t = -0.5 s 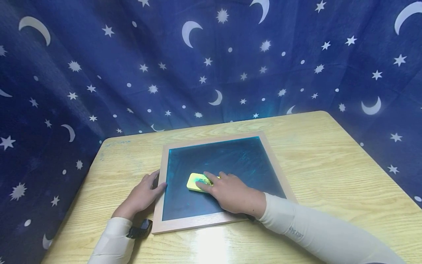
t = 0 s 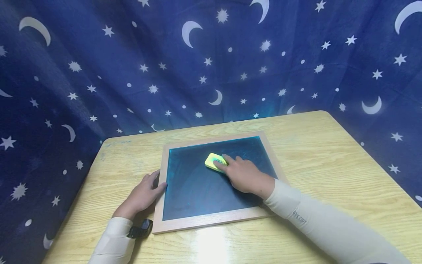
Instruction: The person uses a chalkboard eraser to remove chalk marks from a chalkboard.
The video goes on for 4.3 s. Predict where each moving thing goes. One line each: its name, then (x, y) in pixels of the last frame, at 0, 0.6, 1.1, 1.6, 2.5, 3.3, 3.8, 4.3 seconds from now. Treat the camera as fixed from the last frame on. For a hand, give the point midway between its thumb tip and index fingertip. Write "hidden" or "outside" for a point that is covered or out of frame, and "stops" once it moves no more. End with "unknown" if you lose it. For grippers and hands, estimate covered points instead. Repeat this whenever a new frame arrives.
yellow chalkboard eraser: (216, 163) (240, 152) (228, 160) (210, 178) (222, 171) (241, 166) (267, 146) (281, 144)
right hand: (222, 168) (246, 157) (234, 166) (216, 185) (228, 178) (247, 172) (271, 151) (282, 146)

